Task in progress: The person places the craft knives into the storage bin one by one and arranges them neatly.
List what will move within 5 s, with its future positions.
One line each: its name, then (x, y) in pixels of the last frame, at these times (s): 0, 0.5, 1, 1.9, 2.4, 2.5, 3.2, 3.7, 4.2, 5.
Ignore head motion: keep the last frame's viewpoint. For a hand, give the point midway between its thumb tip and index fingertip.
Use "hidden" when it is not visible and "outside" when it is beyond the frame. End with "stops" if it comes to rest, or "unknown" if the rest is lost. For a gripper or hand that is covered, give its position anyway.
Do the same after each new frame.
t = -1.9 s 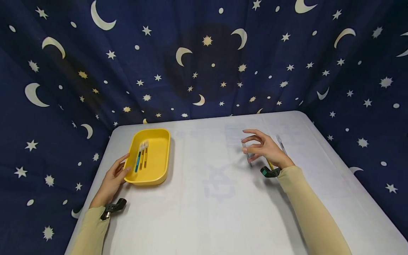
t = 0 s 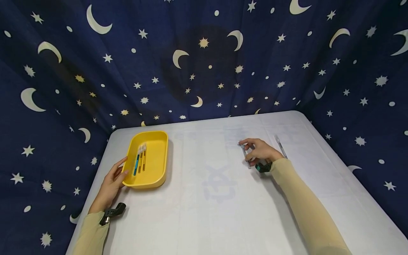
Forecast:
silver craft knife: (245, 154) (245, 154) (245, 155) (240, 157) (225, 148) (220, 146) (184, 145) (159, 147) (149, 150) (140, 155)
right hand: (248, 152) (248, 152) (247, 151) (243, 149) (229, 143) (225, 140) (188, 139) (162, 142) (151, 145) (143, 150)

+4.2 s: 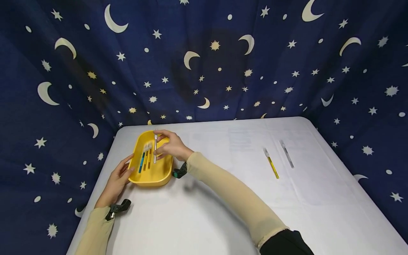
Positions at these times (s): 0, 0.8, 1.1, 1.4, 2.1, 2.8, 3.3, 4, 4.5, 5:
silver craft knife: (156, 148) (147, 153) (143, 155) stops
right hand: (158, 144) (149, 148) (147, 149) (147, 150) (148, 152) (146, 141) (148, 138) (169, 139) (206, 140) (238, 146)

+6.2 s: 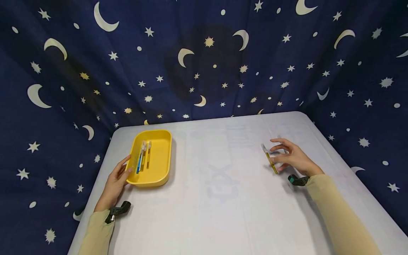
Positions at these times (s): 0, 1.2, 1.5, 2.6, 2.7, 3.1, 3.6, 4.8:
gold craft knife: (270, 159) (270, 159) (272, 159) (269, 161) (267, 162) (255, 162) (236, 156) (187, 143)
right hand: (277, 150) (274, 156) (274, 155) (272, 157) (271, 157) (258, 155) (240, 151) (191, 136)

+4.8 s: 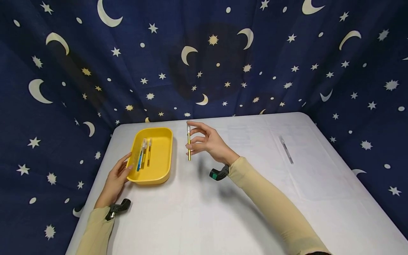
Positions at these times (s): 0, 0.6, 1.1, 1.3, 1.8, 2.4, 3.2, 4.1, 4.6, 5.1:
gold craft knife: (189, 142) (169, 144) (154, 143) (150, 146) (142, 149) (139, 155) (140, 155) (148, 156) stops
right hand: (193, 135) (172, 138) (157, 138) (154, 139) (146, 143) (143, 148) (142, 150) (136, 139) (140, 141) (160, 157)

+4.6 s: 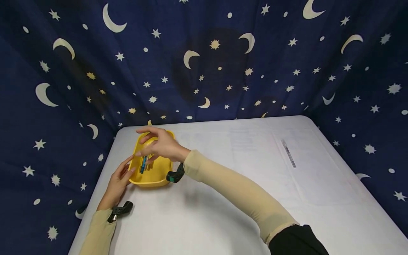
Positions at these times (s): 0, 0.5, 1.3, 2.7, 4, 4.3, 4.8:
right hand: (142, 143) (161, 160) (213, 165) (291, 147) (294, 152) stops

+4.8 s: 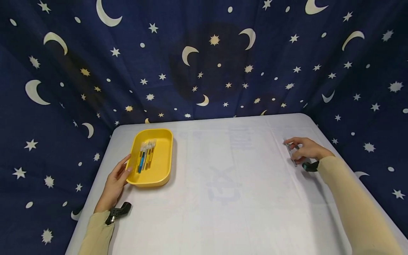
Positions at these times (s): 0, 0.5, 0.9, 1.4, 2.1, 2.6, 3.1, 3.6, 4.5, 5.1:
silver craft knife: (290, 153) (287, 154) (282, 152) (261, 148) (226, 142) (198, 139) (171, 138) (151, 143) (141, 151) (139, 155)
right hand: (295, 151) (292, 150) (286, 148) (265, 146) (231, 139) (202, 136) (174, 135) (154, 139) (144, 149) (144, 152)

